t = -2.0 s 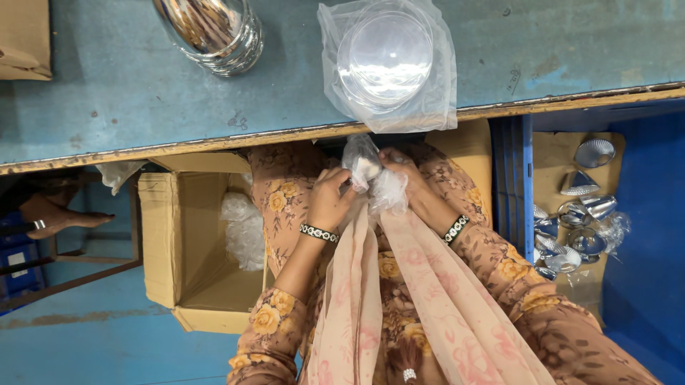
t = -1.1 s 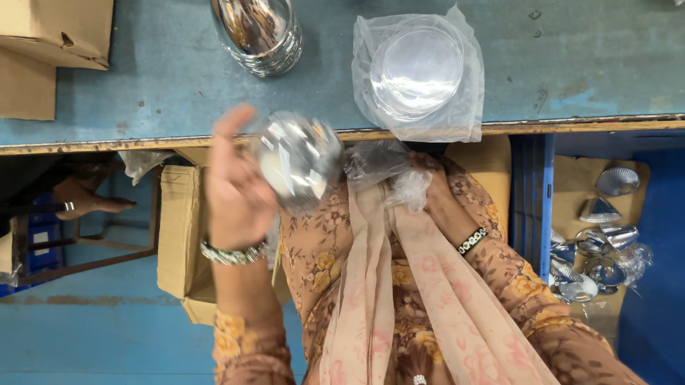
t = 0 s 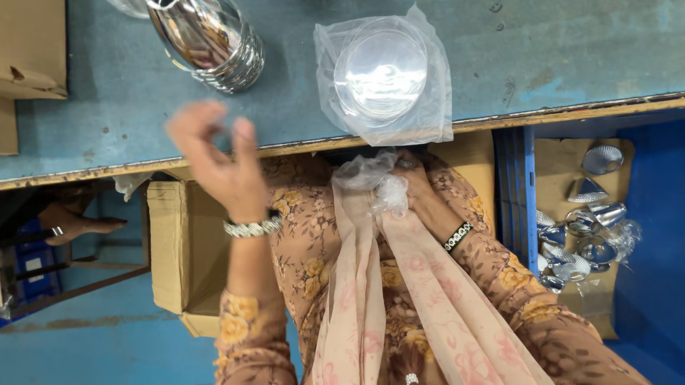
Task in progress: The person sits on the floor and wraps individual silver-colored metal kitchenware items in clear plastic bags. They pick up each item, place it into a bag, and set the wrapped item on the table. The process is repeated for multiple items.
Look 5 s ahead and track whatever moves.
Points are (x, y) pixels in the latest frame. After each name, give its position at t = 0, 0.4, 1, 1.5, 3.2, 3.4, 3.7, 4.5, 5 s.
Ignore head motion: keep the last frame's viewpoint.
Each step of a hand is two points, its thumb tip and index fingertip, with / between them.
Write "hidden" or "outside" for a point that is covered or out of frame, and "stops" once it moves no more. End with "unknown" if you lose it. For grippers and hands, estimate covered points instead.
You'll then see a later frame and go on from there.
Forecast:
shiny chrome cone cup: hidden hidden hidden hidden hidden hidden (376, 189) (367, 180) (354, 173)
clear plastic bag: (364, 171) (382, 179) (287, 190) (219, 214) hidden hidden hidden hidden hidden
crumpled clear plastic wad: (392, 195) (390, 199) (286, 197) (218, 216) hidden hidden hidden hidden hidden
clear plastic bag: hidden hidden hidden hidden hidden hidden (376, 189) (366, 179) (353, 174)
left hand: (251, 122)/(226, 113) (397, 224)/(389, 174) (295, 199)/(283, 189) (232, 212)/(201, 213) unknown
right hand: (386, 172)/(393, 161) (389, 158)/(380, 156) (364, 162)/(341, 172) (394, 153)/(380, 162) (376, 164)/(368, 165) (378, 162)/(370, 162) (387, 151)/(369, 159) (377, 165)/(369, 165) (377, 161)/(372, 169)

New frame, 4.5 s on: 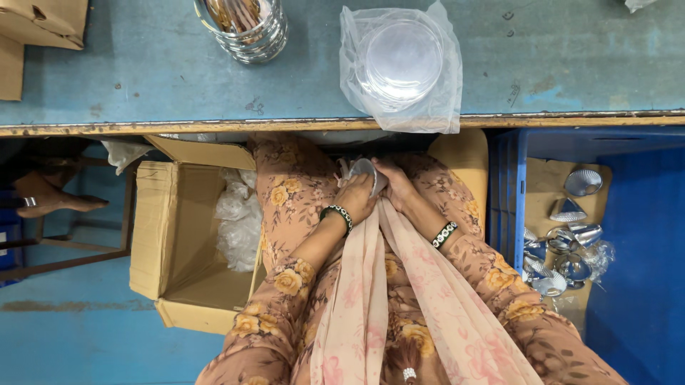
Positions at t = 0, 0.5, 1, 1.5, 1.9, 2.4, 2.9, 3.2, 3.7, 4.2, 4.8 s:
shiny chrome cone cup: (366, 175) (354, 168) (358, 169) (363, 167) (363, 170) (373, 169) (373, 171) (373, 174) (371, 177) (370, 175) (362, 185)
clear plastic bag: (365, 174) (353, 168) (357, 169) (362, 167) (363, 169) (373, 168) (373, 172) (372, 178) (370, 179) (369, 177) (365, 181)
left hand: (375, 197)/(372, 179) (367, 179)/(366, 168) (375, 182)/(365, 168) (373, 180)/(364, 168) (376, 186)/(371, 178) (374, 187)/(378, 182) (362, 173)/(365, 163) (352, 182)/(358, 173) (368, 176)/(365, 166) (360, 169)/(351, 155) (352, 176)/(345, 160)
right hand: (377, 161)/(369, 161) (377, 158)/(372, 165) (373, 158)/(372, 163) (379, 161)/(375, 161) (385, 157)/(371, 160) (388, 149)/(372, 155) (390, 148)/(371, 154) (389, 146)/(370, 154) (385, 151)/(368, 159) (387, 151)/(368, 158) (376, 166)/(369, 165)

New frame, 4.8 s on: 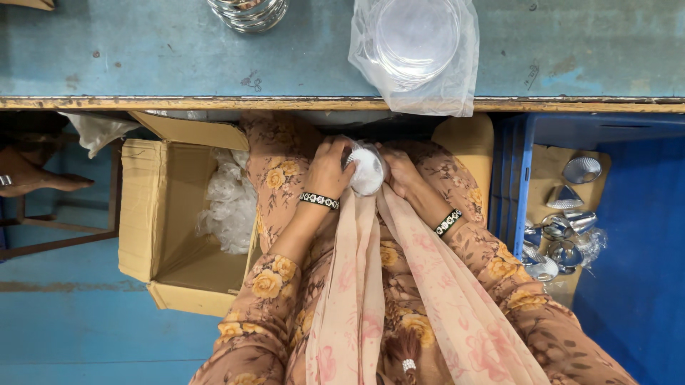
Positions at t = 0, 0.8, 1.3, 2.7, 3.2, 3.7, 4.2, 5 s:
shiny chrome cone cup: (364, 171) (368, 162) outside outside stops
shiny chrome cone cup: hidden hidden hidden hidden hidden outside (381, 153) (359, 166)
clear plastic bag: (367, 167) (390, 174) (370, 167) (368, 168) (367, 166) (374, 177) (392, 186) (379, 183)
clear plastic bag: hidden hidden hidden hidden hidden outside (386, 155) (360, 169)
left hand: (355, 162)/(348, 145) (336, 162)/(330, 156) outside unknown
right hand: (378, 150)/(371, 149) (388, 140)/(371, 146) (387, 139)/(377, 148) (377, 153)/(380, 144) (380, 147)/(379, 140) (380, 149)/(373, 144) (402, 132)/(371, 141) (369, 162)/(359, 162)

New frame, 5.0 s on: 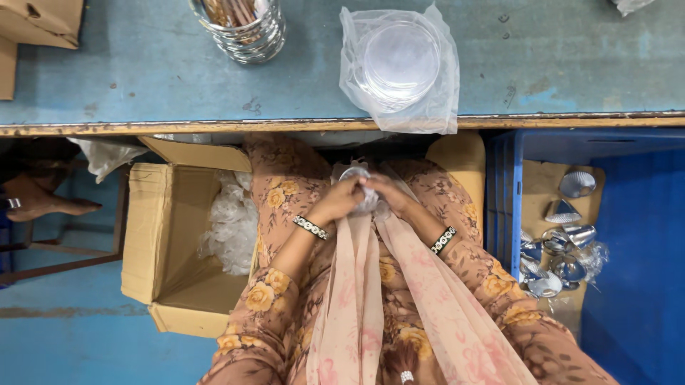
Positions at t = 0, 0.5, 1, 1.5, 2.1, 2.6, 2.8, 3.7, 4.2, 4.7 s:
shiny chrome cone cup: (358, 185) (367, 174) (375, 170) (369, 172) (354, 173) (343, 176) (328, 169) (348, 185) outside outside
clear plastic bag: (377, 201) (370, 199) (382, 200) (371, 202) (373, 199) (374, 195) (374, 193) (393, 191) (363, 189) (354, 186)
clear plastic bag: (359, 187) (366, 175) (376, 175) (369, 175) (356, 174) (377, 178) (385, 184) (400, 184) (363, 184) (355, 182)
left hand: (365, 191)/(365, 188) (336, 167)/(344, 162) (363, 187)/(366, 178) (347, 182)/(350, 165) (340, 178)/(334, 163) (326, 176)/(318, 167) (314, 174)/(305, 165) (325, 189)/(318, 153) outside outside
right hand: (366, 180)/(358, 181) (384, 159)/(369, 160) (392, 152)/(374, 155) (387, 158)/(368, 158) (375, 169)/(374, 166) (387, 160)/(384, 159) (389, 157)/(381, 159) (411, 145)/(380, 149) (362, 192)/(362, 175) (365, 187)/(365, 179)

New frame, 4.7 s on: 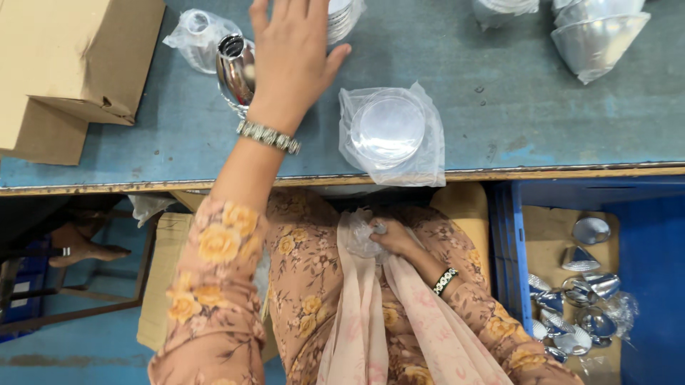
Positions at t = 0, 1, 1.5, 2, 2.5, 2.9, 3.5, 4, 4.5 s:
clear plastic bag: (362, 236) (365, 232) (369, 234) (381, 246) (394, 259) (388, 259) (385, 259) (383, 256) (388, 247)
clear plastic bag: (362, 232) (365, 228) (369, 231) (381, 244) (394, 259) (388, 259) (385, 259) (383, 256) (388, 247)
stack of plastic-wrapped metal cones: (342, 15) (397, 41) (379, 62) stops
plastic-wrapped ribbed metal cone: hidden (375, 7) (347, 0) (385, 232) (367, 231) (359, 236) (363, 236) (358, 232) (348, 227)
small ribbed silver cone: hidden hidden hidden (387, 234) (371, 234) (368, 239) (368, 238) (364, 232) (364, 226)
clear plastic bag: hidden hidden hidden (391, 236) (375, 238) (371, 243) (372, 242) (367, 237) (369, 231)
left hand: (338, 50)/(322, 0) (395, 38)/(376, 39) (375, 5)/(363, 4) (385, 258)/(389, 242) (388, 259)/(375, 235) (380, 257)/(372, 231) (375, 251)/(369, 235) (345, 236)/(343, 221) (345, 233)/(347, 225)
right hand: (372, 237)/(372, 230) (374, 233)/(372, 226) (377, 229)/(374, 222) (387, 219)/(370, 227) (381, 229)/(367, 223) (373, 239)/(361, 223) (373, 234)/(360, 220) (379, 227)/(364, 212) (381, 221)/(371, 211)

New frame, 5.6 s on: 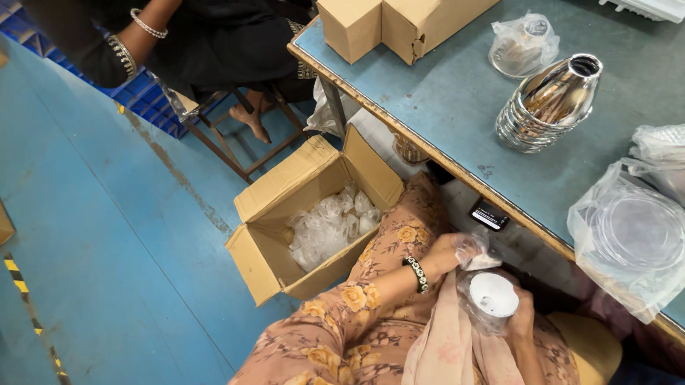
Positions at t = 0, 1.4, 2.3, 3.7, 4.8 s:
plastic-wrapped ribbed metal cone: (475, 253) (484, 263) (466, 245) (623, 52) hidden
small ribbed silver cone: (493, 294) (479, 297) (480, 296) (500, 298) (512, 289)
clear plastic bag: (487, 301) (474, 306) (472, 299) (491, 303) (505, 299)
left hand: (479, 252)/(483, 252) (457, 265)/(470, 259) (436, 226)/(446, 215) (576, 136)/(557, 95) (495, 302)/(487, 295)
right hand: (518, 285)/(498, 275) (501, 289)/(485, 279) (504, 296)/(492, 285) (521, 296)/(509, 288) (517, 305)/(525, 309)

